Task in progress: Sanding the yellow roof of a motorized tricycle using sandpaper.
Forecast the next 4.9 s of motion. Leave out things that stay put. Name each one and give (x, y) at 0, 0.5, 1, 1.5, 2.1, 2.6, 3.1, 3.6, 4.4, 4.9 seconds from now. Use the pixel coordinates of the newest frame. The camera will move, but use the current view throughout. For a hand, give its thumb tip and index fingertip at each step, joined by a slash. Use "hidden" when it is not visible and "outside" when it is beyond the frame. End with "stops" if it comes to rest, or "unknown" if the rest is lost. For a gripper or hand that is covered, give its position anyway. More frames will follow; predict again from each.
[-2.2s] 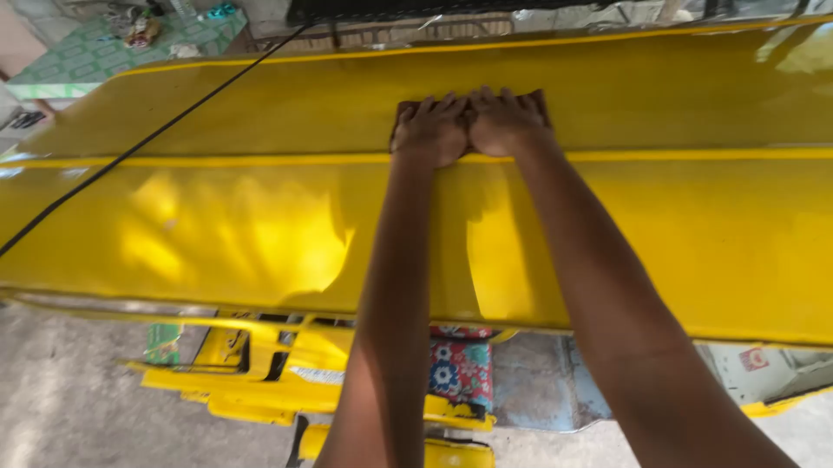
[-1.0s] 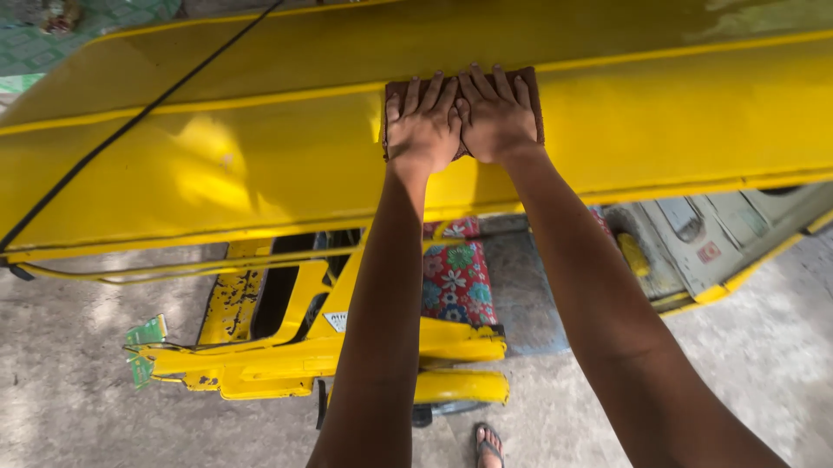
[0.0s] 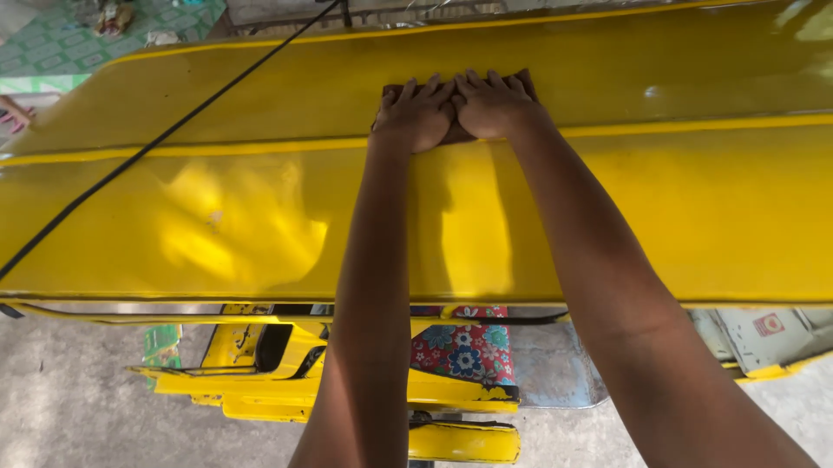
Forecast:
reddish-brown sandpaper pad: (457, 110) (380, 178) (366, 194) (385, 137) (373, 111) (346, 145) (316, 200) (351, 209) (605, 200) (729, 202)
left hand: (450, 109)/(449, 80) (364, 176)/(375, 142) (351, 191)/(362, 154) (369, 132)/(377, 105) (362, 106)/(367, 83) (332, 146)/(342, 117) (304, 197)/(310, 165) (341, 207)/(349, 171) (599, 198)/(615, 155) (725, 200)/(752, 160)
right hand: (457, 102)/(461, 72) (373, 177)/(388, 141) (355, 186)/(374, 148) (379, 127)/(391, 103) (366, 102)/(379, 78) (338, 140)/(351, 113) (305, 197)/(318, 159) (339, 205)/(356, 168) (602, 195)/(629, 152) (735, 195)/(772, 156)

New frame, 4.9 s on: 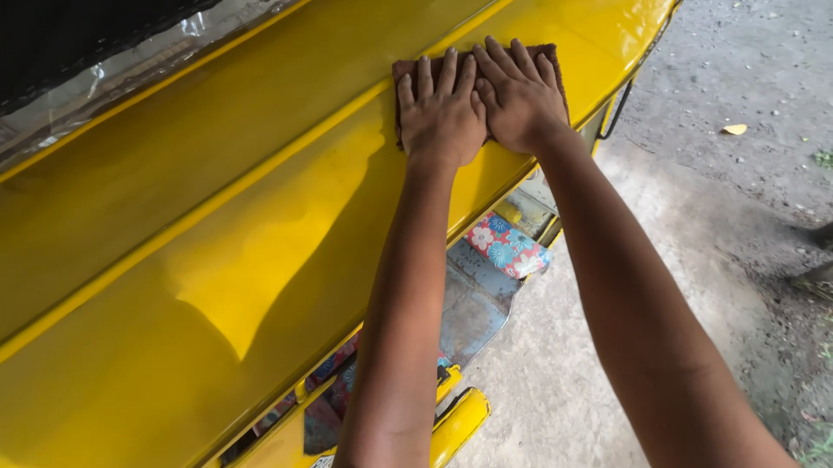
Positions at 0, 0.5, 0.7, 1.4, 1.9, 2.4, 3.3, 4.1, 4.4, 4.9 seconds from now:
reddish-brown sandpaper pad: (479, 96) (445, 164) (421, 194) (499, 100) (588, 3) outside outside (563, 88) (556, 87) (506, 45)
left hand: (476, 96)/(470, 56) (442, 163)/(435, 118) (415, 197)/(410, 147) (497, 97)/(495, 56) outside outside outside (561, 97)/(542, 66) (554, 93)/(535, 62) (504, 46)/(480, 22)
right hand: (479, 88)/(480, 45) (442, 157)/(447, 105) (417, 188)/(422, 135) (498, 97)/(504, 52) outside outside outside (568, 85)/(547, 51) (560, 80)/(539, 47) (507, 37)/(485, 12)

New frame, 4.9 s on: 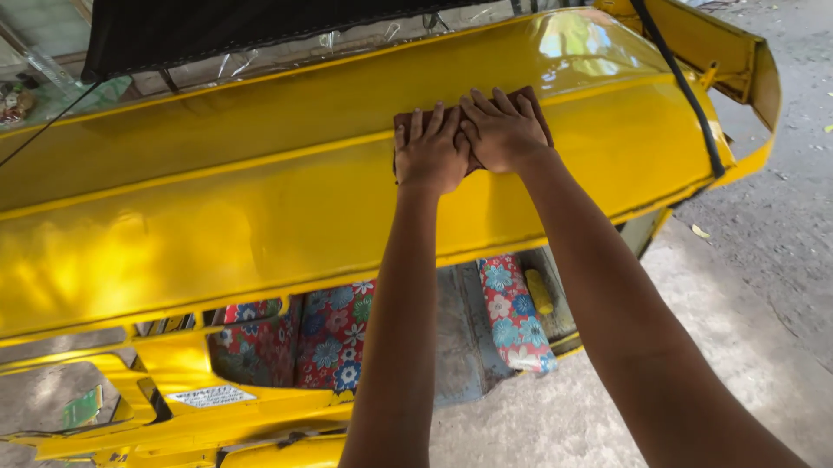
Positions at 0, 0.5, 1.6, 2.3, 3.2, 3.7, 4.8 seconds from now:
reddish-brown sandpaper pad: (471, 137) (454, 104) (399, 195) (396, 174) (369, 131) (317, 184) (263, 162)
left hand: (461, 136)/(456, 107) (447, 100)/(437, 79) (391, 203)/(386, 165) (387, 176)/(382, 143) (367, 137)/(356, 108) (305, 187)/(304, 154) (249, 160)/(248, 135)
right hand: (467, 129)/(466, 99) (451, 91)/(449, 71) (395, 193)/(398, 155) (392, 170)/(394, 136) (363, 134)/(366, 102) (305, 181)/(318, 146) (247, 152)/(261, 131)

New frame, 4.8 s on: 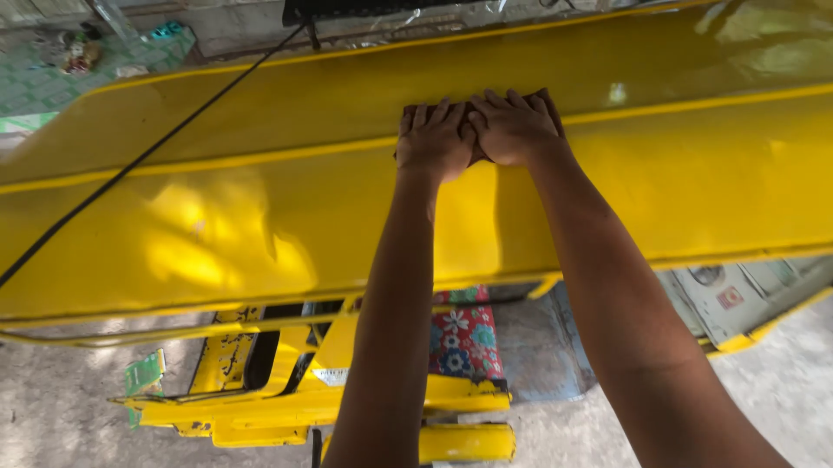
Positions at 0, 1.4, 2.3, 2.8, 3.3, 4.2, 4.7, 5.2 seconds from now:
reddish-brown sandpaper pad: (478, 130) (412, 171) (337, 152) (335, 124) (311, 141) (210, 230) (236, 256) (365, 234)
left hand: (470, 127)/(459, 100) (400, 173)/(394, 139) (327, 143)/(329, 127) (325, 114)/(325, 98) (302, 137)/(302, 113) (202, 223)/(203, 195) (228, 252)/(225, 219) (360, 232)/(360, 192)
right hand: (473, 118)/(475, 95) (404, 168)/(411, 133) (324, 153)/(332, 122) (324, 121)/(329, 92) (299, 144)/(304, 110) (195, 229)/(204, 195) (225, 255)/(238, 215) (351, 235)/(364, 195)

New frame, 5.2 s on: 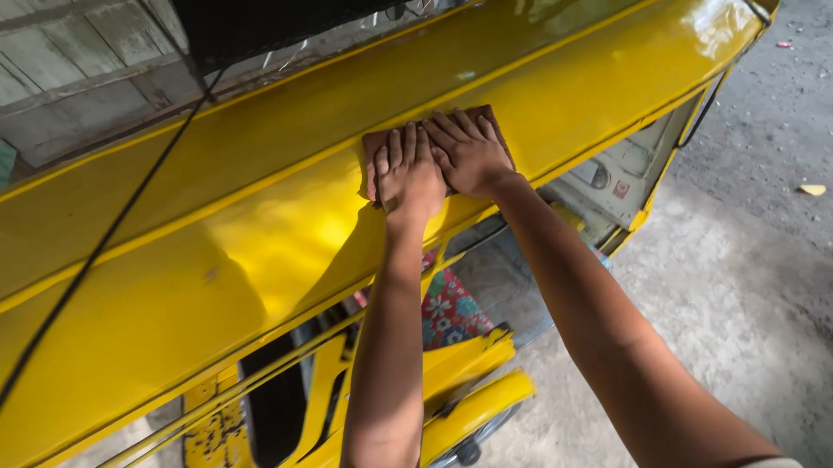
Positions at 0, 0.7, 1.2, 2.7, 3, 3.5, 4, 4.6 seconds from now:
reddish-brown sandpaper pad: (437, 155) (496, 103) (500, 132) (551, 64) (562, 88) (568, 90) (576, 47) (571, 44)
left hand: (432, 156)/(417, 126) (490, 102)/(477, 83) (495, 134)/(483, 104) (552, 58)/(534, 46) (560, 86)/(543, 68) (567, 96)/(552, 71) (579, 38)/(559, 30) (578, 40)/(556, 27)
right hand: (434, 154)/(428, 123) (495, 94)/(488, 75) (498, 128)/(495, 97) (556, 51)/(543, 40) (566, 79)/(554, 61) (573, 85)/(563, 63) (579, 37)/(566, 27) (576, 34)/(559, 24)

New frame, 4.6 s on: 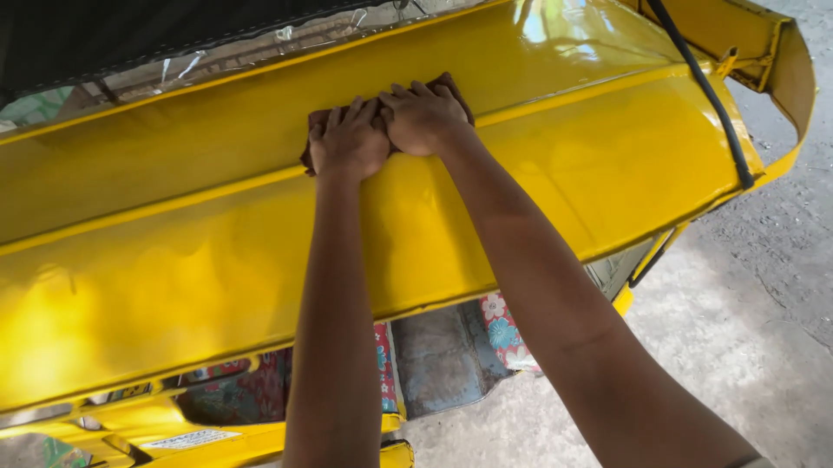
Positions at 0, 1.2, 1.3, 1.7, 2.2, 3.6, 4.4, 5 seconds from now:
reddish-brown sandpaper pad: (388, 125) (438, 171) (449, 148) (474, 99) (484, 110) (480, 49) (466, 70) (437, 150)
left hand: (383, 125)/(373, 96) (434, 171)/(426, 136) (443, 148)/(435, 115) (466, 97)/(455, 71) (476, 111)/(466, 85) (470, 48)/(466, 15) (459, 77)/(456, 42) (433, 158)/(425, 117)
right hand: (383, 115)/(383, 90) (434, 170)/(437, 131) (447, 144)/(447, 108) (469, 93)/(466, 65) (481, 102)/(478, 75) (477, 73)/(468, 24) (468, 99)/(457, 54) (434, 145)/(432, 107)

